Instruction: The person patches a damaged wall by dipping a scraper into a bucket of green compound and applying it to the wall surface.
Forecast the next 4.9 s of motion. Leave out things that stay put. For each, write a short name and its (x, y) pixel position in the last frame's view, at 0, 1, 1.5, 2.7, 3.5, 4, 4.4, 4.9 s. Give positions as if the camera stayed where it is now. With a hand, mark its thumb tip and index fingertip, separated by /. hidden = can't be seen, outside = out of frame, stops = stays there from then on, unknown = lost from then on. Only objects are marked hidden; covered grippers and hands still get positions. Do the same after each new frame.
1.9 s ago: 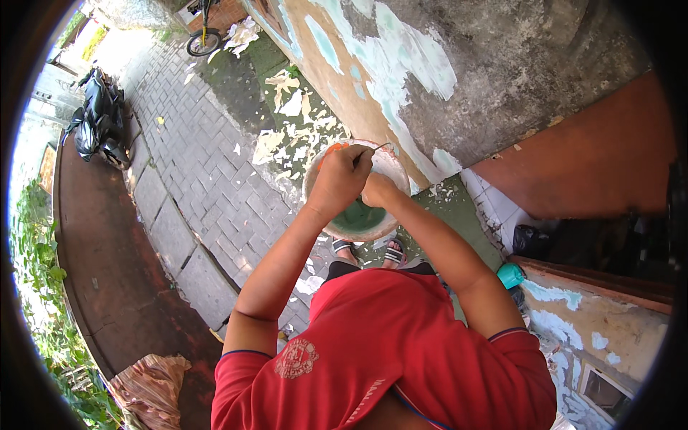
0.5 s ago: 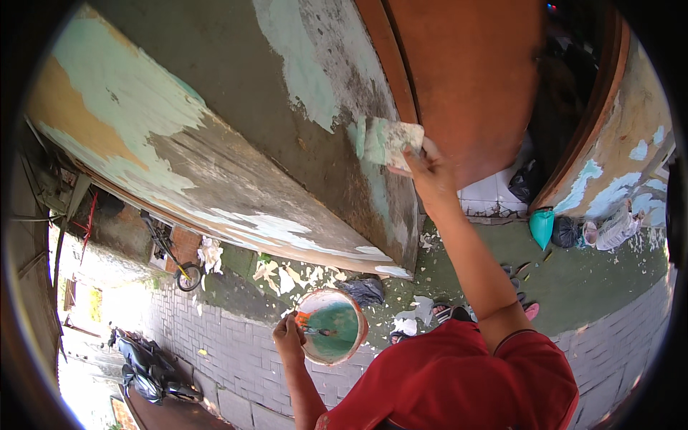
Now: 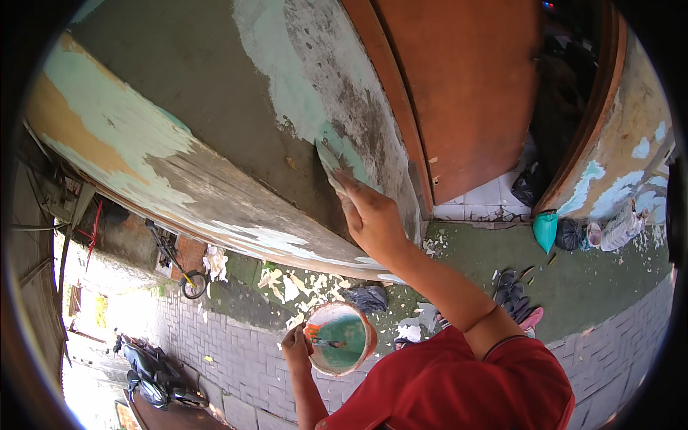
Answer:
bucket of green compound: (339, 338) (344, 333) (348, 333) (346, 332) (346, 334) (347, 329) (341, 326) (331, 323)
flat rectangular scraper: (331, 167) (353, 146) (335, 141) (363, 151) (326, 199) (332, 194) (354, 295) hidden
left hand: (299, 328)/(306, 325) (306, 321)/(313, 319) (310, 322)/(316, 319) (310, 319)/(317, 318) (311, 323)/(318, 321) (312, 320)/(320, 318) (312, 313)/(321, 314) (313, 302)/(319, 300)
right hand: (346, 195)/(341, 173) (360, 175)/(359, 152) (341, 175)/(339, 153) (367, 173)/(365, 149) (344, 230)/(338, 207) (347, 228)/(343, 205) (372, 296)/(370, 289) (349, 305)/(352, 306)

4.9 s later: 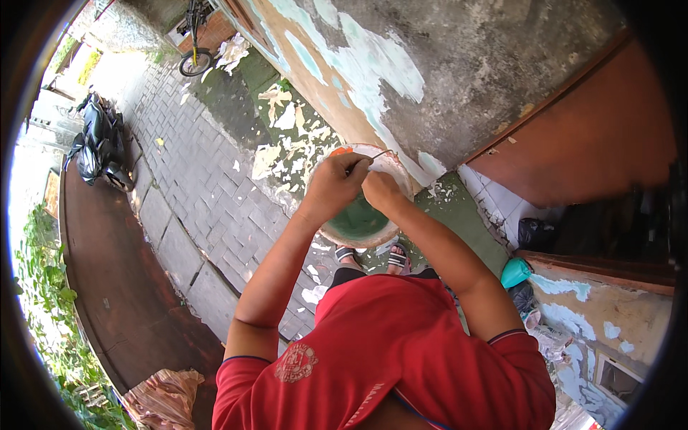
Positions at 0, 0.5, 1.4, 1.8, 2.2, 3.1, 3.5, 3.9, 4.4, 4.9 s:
bucket of green compound: (359, 199) (355, 196) (362, 193) (356, 191) (335, 209) (340, 213) (344, 215) stops
flat rectangular scraper: hidden hidden (371, 169) (409, 190) (557, 141) (555, 104) (537, 89) (535, 100) (557, 105) (545, 123)
left hand: (362, 163)/(364, 164) (357, 156)/(359, 155) (355, 153)/(357, 154) (324, 158)/(331, 159) (309, 172)/(315, 174) (317, 177)/(323, 178) (315, 178)/(322, 180) (315, 180)/(323, 183) stops
right hand: (366, 186)/(366, 188) (372, 189)/(374, 191) (380, 173)/(382, 169) (432, 185)/(421, 174) (567, 161)/(563, 144) (534, 137)/(559, 125) (513, 120)/(547, 104) (509, 127)/(540, 113) (537, 130)/(558, 120) (523, 161)/(554, 146)

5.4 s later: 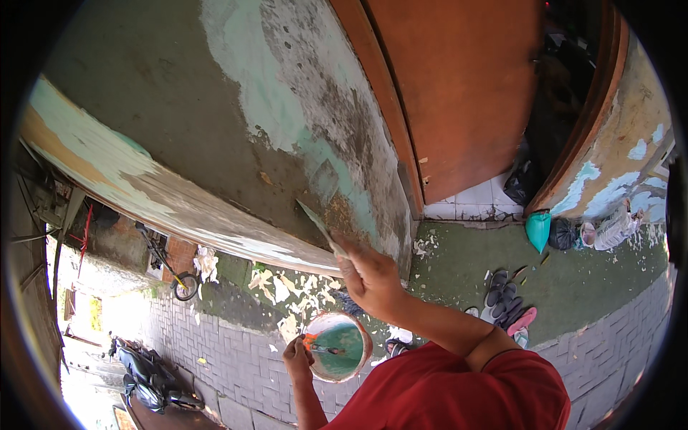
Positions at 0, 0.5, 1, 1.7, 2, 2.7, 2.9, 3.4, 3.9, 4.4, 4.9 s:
bucket of green compound: (337, 347) (335, 347) (338, 347) (334, 348) (335, 346) (336, 348) (335, 349) (341, 346) (338, 351) (342, 352) (356, 340)
flat rectangular scraper: (320, 228) (330, 158) (323, 192) (332, 179) (326, 221) (356, 206) (329, 194) (341, 204) (389, 197) (380, 209) (362, 326)
left hand: (299, 339)/(306, 337) (300, 341)/(306, 338) (301, 339)/(308, 337) (300, 342)/(306, 339) (300, 342)/(306, 338) (301, 344)/(306, 341) (300, 345)/(307, 342) (303, 344)/(308, 340) (302, 349)/(308, 345) (305, 352)/(309, 347) (318, 337)/(325, 333)
right hand: (344, 255)/(338, 231) (340, 190)/(338, 166) (340, 230)/(340, 201) (345, 224)/(343, 198) (351, 250)/(346, 225) (363, 233)/(361, 207) (343, 233)/(337, 211) (356, 238)/(353, 216) (399, 216)/(397, 201) (393, 230)/(389, 219) (371, 327)/(368, 322)

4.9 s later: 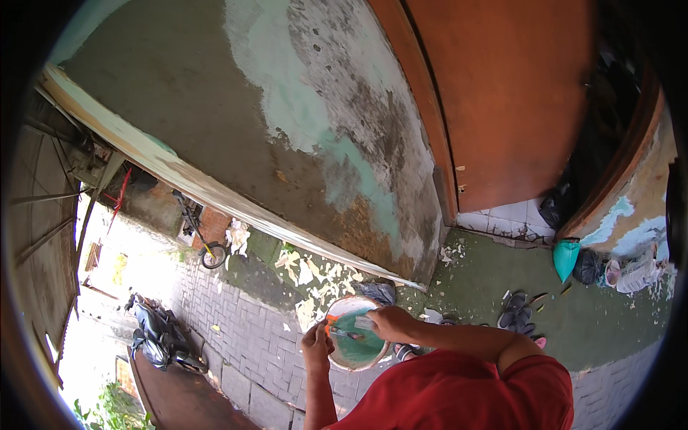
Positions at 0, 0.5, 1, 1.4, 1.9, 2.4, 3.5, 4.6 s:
bucket of green compound: (357, 334) (369, 328) (369, 331) (372, 333) (363, 324) (370, 325) (357, 323) (337, 348)
flat rectangular scraper: (365, 322) hidden hidden hidden hidden hidden (379, 308) (398, 107)
left hand: (322, 325)/(329, 322) (336, 319)/(343, 316) (336, 322)/(343, 318) (336, 322)/(344, 319) (337, 313)/(344, 310) (344, 311)/(348, 308) (330, 316)/(335, 312) (295, 345)/(300, 341)
right hand: (374, 325)/(373, 320) (368, 328)/(373, 323) (366, 327)/(369, 326) (367, 338)/(374, 329) (366, 312)/(370, 312) (382, 316)/(383, 313) (387, 297)/(386, 291) (403, 114)/(403, 110)

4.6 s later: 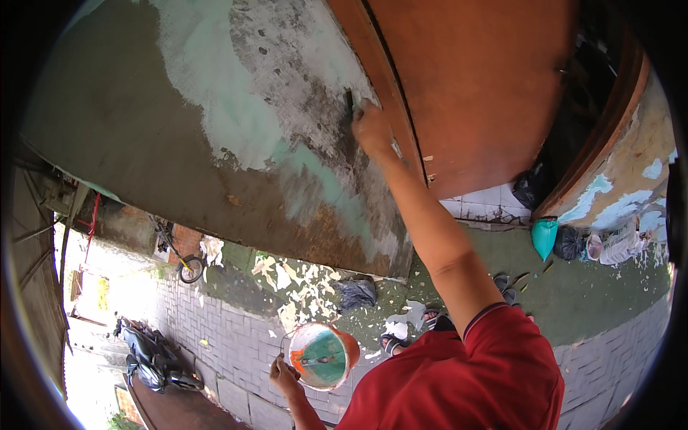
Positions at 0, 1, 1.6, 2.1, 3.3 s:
bucket of green compound: (323, 357) (318, 343) (322, 339) (364, 344) (367, 349)
flat rectangular scraper: (354, 106) (359, 107) (351, 84) (351, 102) hidden
left hand: (280, 359)/(285, 354) (280, 336)/(287, 333) (287, 340)/(293, 339) (324, 357)/(327, 352) (337, 344)/(340, 339)
right hand: (359, 113)/(360, 109) (366, 113)/(367, 108) (356, 92)/(355, 90) (353, 117)/(353, 111) (383, 344)/(384, 344)

